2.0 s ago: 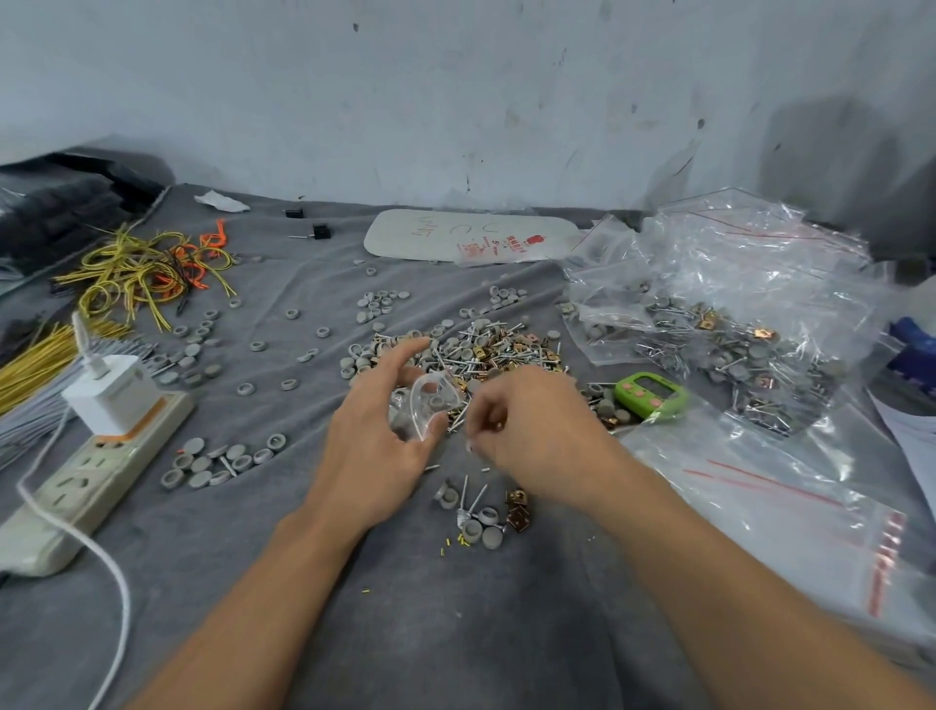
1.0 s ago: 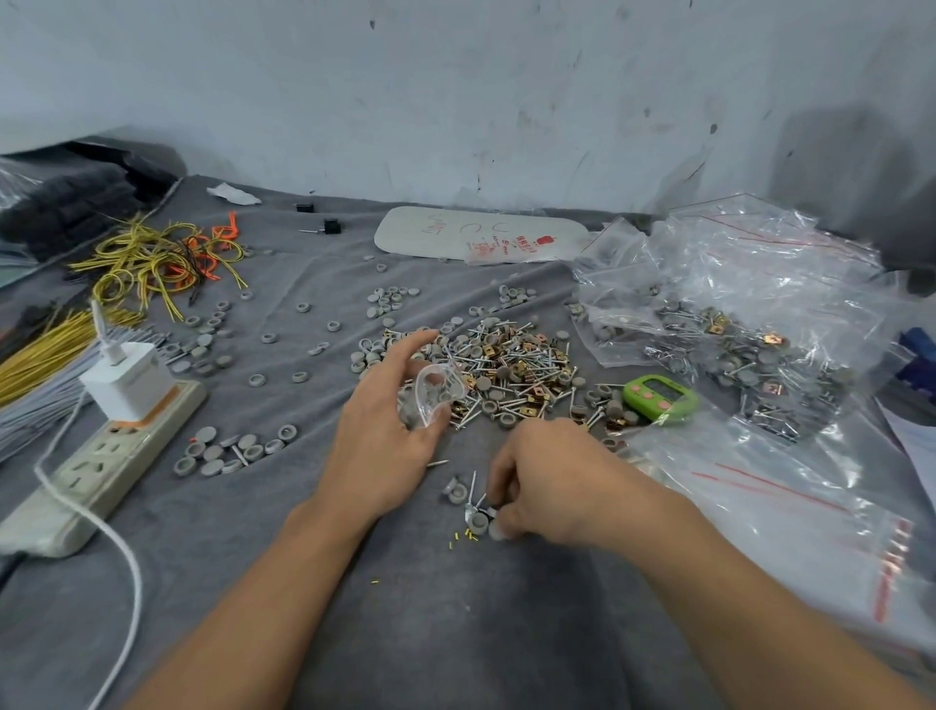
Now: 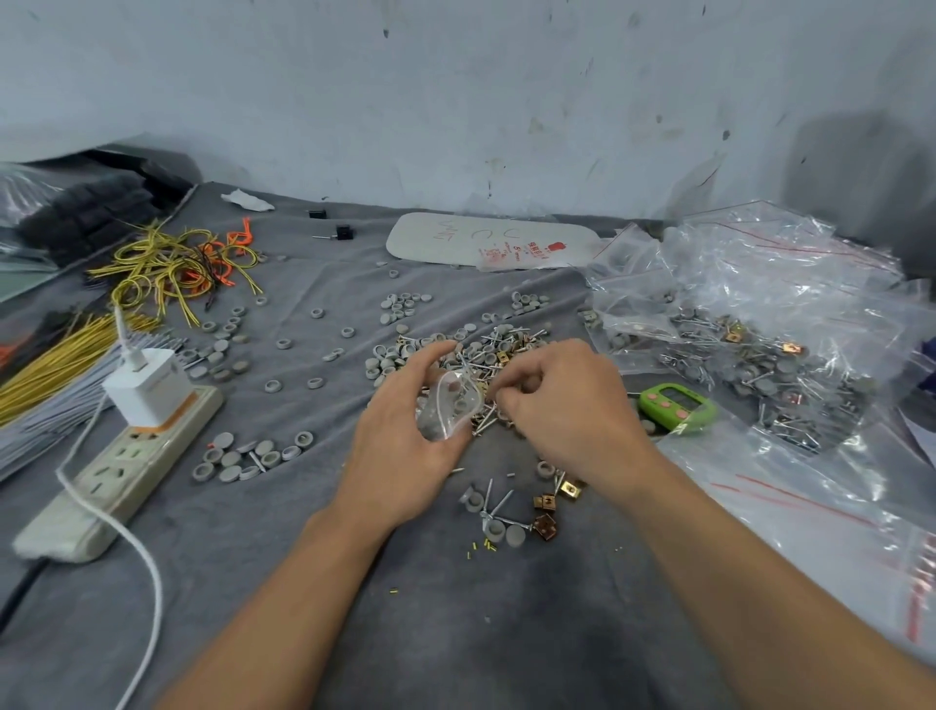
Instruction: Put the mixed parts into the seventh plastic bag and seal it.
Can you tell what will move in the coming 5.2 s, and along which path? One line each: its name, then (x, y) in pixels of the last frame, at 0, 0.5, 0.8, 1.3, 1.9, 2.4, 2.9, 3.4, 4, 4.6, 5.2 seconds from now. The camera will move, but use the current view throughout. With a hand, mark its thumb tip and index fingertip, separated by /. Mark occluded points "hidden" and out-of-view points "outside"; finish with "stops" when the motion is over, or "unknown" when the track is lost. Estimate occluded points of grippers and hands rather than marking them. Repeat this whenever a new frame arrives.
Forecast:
square brass clip: hidden hidden hidden hidden hidden hidden hidden hidden (571, 491) (571, 491) (558, 472)
right hand: (499, 390)/(480, 396) (499, 527)/(514, 506) (505, 467)/(523, 479) (459, 393)/(454, 407) (486, 518)/(490, 517) (466, 412)/(457, 413) (471, 467)/(475, 472) (494, 409)/(491, 413) (535, 376)/(522, 380) (592, 462)/(556, 459) (568, 461)/(551, 470)

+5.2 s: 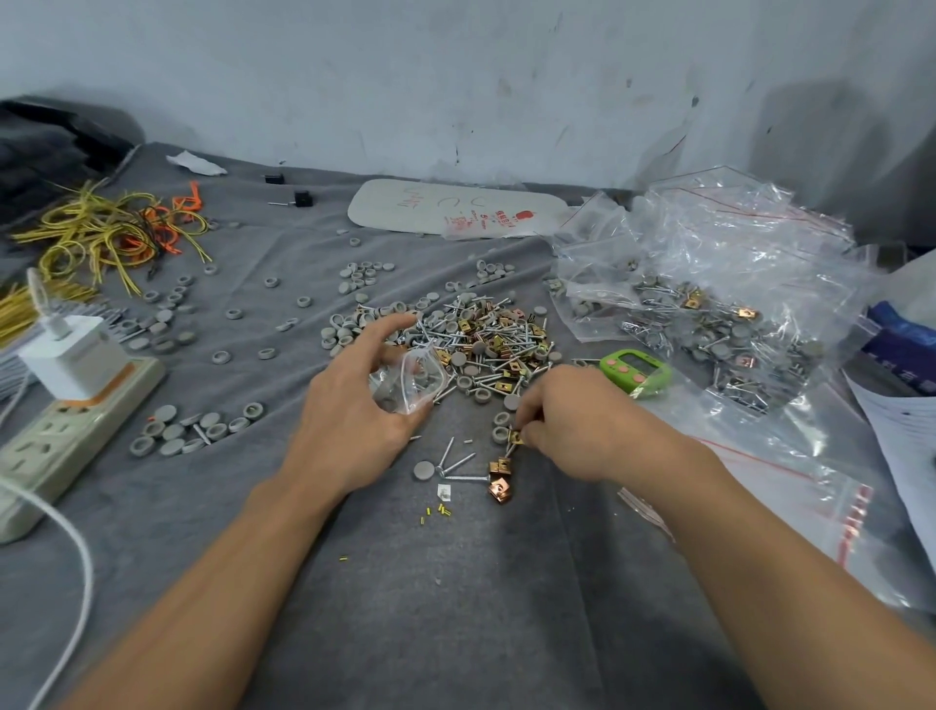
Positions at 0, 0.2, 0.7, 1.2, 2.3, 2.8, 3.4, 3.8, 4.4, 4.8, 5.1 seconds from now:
square brass clip: (515, 438) (508, 399) (495, 387) (505, 392) (499, 391) (500, 399) (502, 410) (501, 423) (504, 429) hidden hidden
right hand: (526, 426)/(509, 436) (516, 405)/(508, 422) (485, 400)/(505, 382) (499, 403)/(470, 395) (518, 395)/(487, 406) (490, 405)/(474, 410) (507, 419)/(488, 409) (501, 428)/(489, 425) (519, 432)/(505, 423) (429, 386)/(427, 378) (462, 339)/(453, 330)

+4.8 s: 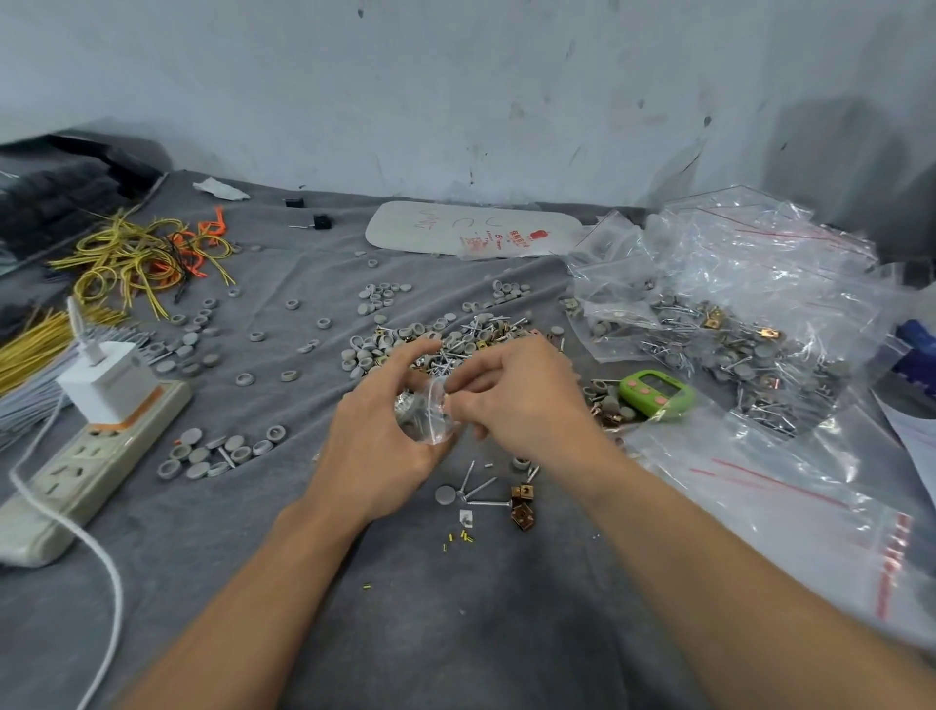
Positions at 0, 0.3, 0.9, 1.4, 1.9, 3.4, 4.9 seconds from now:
right hand: (450, 410)/(448, 402) (483, 363)/(474, 354) (515, 455)/(508, 450) (427, 406)/(415, 402) (562, 410)/(540, 413) (478, 394)/(483, 383) (480, 418)/(461, 395)

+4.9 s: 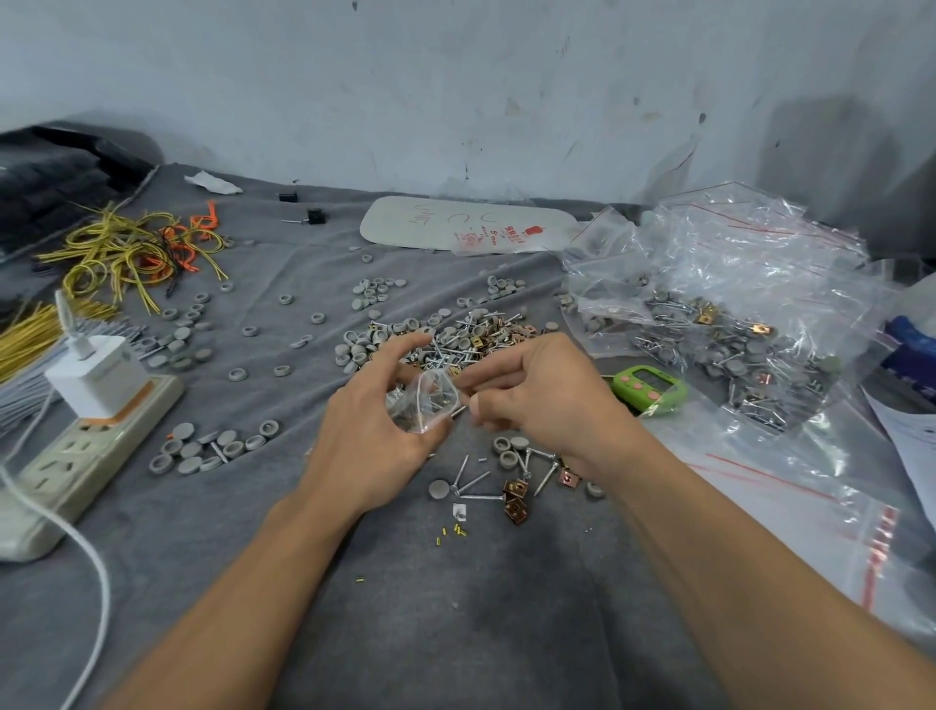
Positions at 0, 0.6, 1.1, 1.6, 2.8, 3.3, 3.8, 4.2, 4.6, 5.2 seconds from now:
left hand: (454, 420)/(433, 340) (458, 417)/(436, 340) (438, 405)/(425, 335) (441, 408)/(426, 335) (447, 411)/(430, 336) stops
right hand: (474, 413)/(455, 390) (446, 408)/(432, 391) (533, 426)/(522, 434) (571, 441)/(563, 436) (521, 399)/(516, 416) (541, 437)/(512, 426) (533, 415)/(514, 416) (545, 433)/(523, 432) (510, 403)/(503, 402) (530, 373)/(528, 382)

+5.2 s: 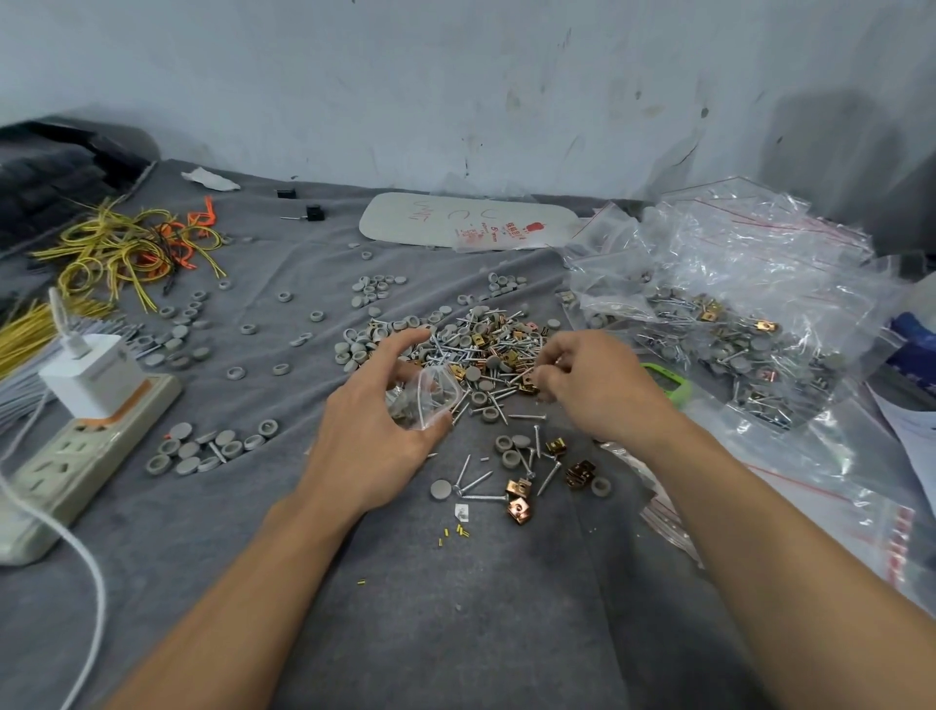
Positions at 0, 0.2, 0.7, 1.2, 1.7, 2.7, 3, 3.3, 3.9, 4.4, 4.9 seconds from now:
small clear zip bag of parts: (426, 398) (424, 398) (424, 396) (424, 397) (425, 397) (390, 414) (425, 434) stops
left hand: (454, 415)/(430, 334) (450, 416)/(431, 334) (451, 415)/(431, 335) (450, 416)/(431, 337) (450, 414)/(430, 335) (339, 368)/(331, 301) (289, 370)/(292, 322) (390, 427)/(414, 344) (354, 381)/(355, 342) (363, 388)/(367, 341) (393, 407)/(408, 352)
right hand: (532, 371)/(530, 380) (560, 379)/(538, 384) (591, 387)/(577, 394) (564, 391)/(565, 388) (530, 388)/(506, 387) (455, 432)/(418, 399) (521, 387)/(487, 390) (576, 391)/(535, 365) (561, 397)/(541, 404) (546, 398)/(530, 402) (551, 379)/(540, 392)

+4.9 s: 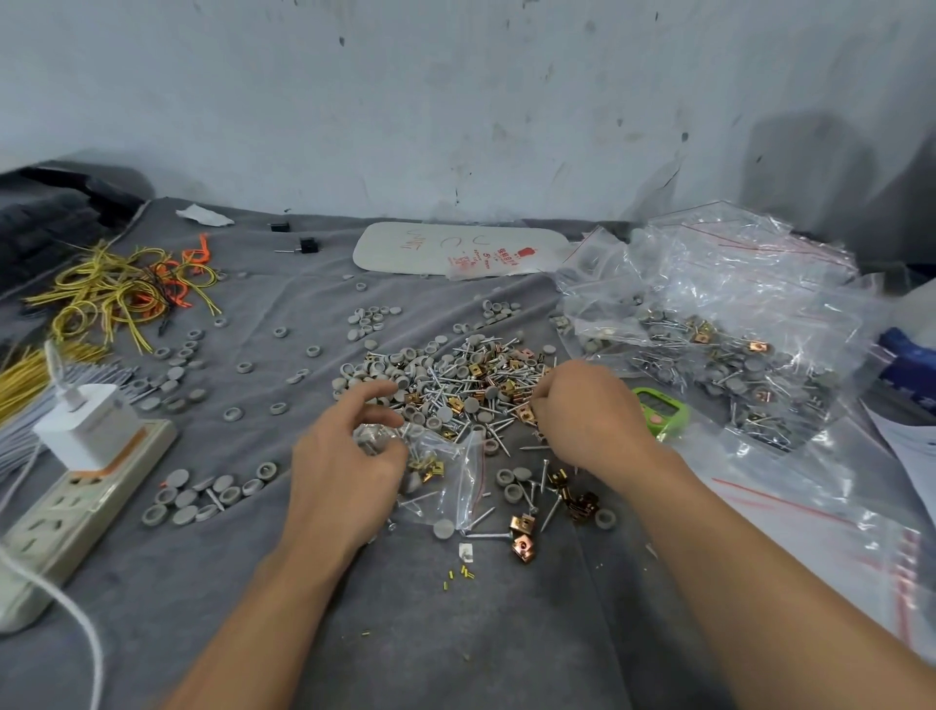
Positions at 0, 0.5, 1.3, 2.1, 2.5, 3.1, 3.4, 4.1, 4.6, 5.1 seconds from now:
small clear zip bag of parts: (433, 474) (433, 474) (433, 474) (424, 465) (445, 491) (445, 491) (445, 491) (422, 469) (418, 481) (472, 425)
square brass clip: hidden hidden (408, 403) (396, 412) (428, 425) (434, 432) hidden hidden hidden hidden
left hand: (392, 446)/(406, 390) (410, 449)/(427, 402) (402, 400)/(416, 418) (395, 416)/(398, 420) (428, 432)/(431, 435) (442, 436)/(443, 460) (464, 451)/(458, 462) (371, 407)/(383, 425) (377, 408)/(355, 349) (370, 398)/(368, 363)
right hand: (550, 408)/(539, 422) (533, 397)/(531, 438) (467, 431)/(467, 470) (482, 447)/(456, 447) (449, 442)/(432, 425) (456, 446)/(419, 424) (446, 445)/(448, 445) (456, 449)/(439, 468) (454, 521)/(468, 502) (522, 390)/(481, 391)

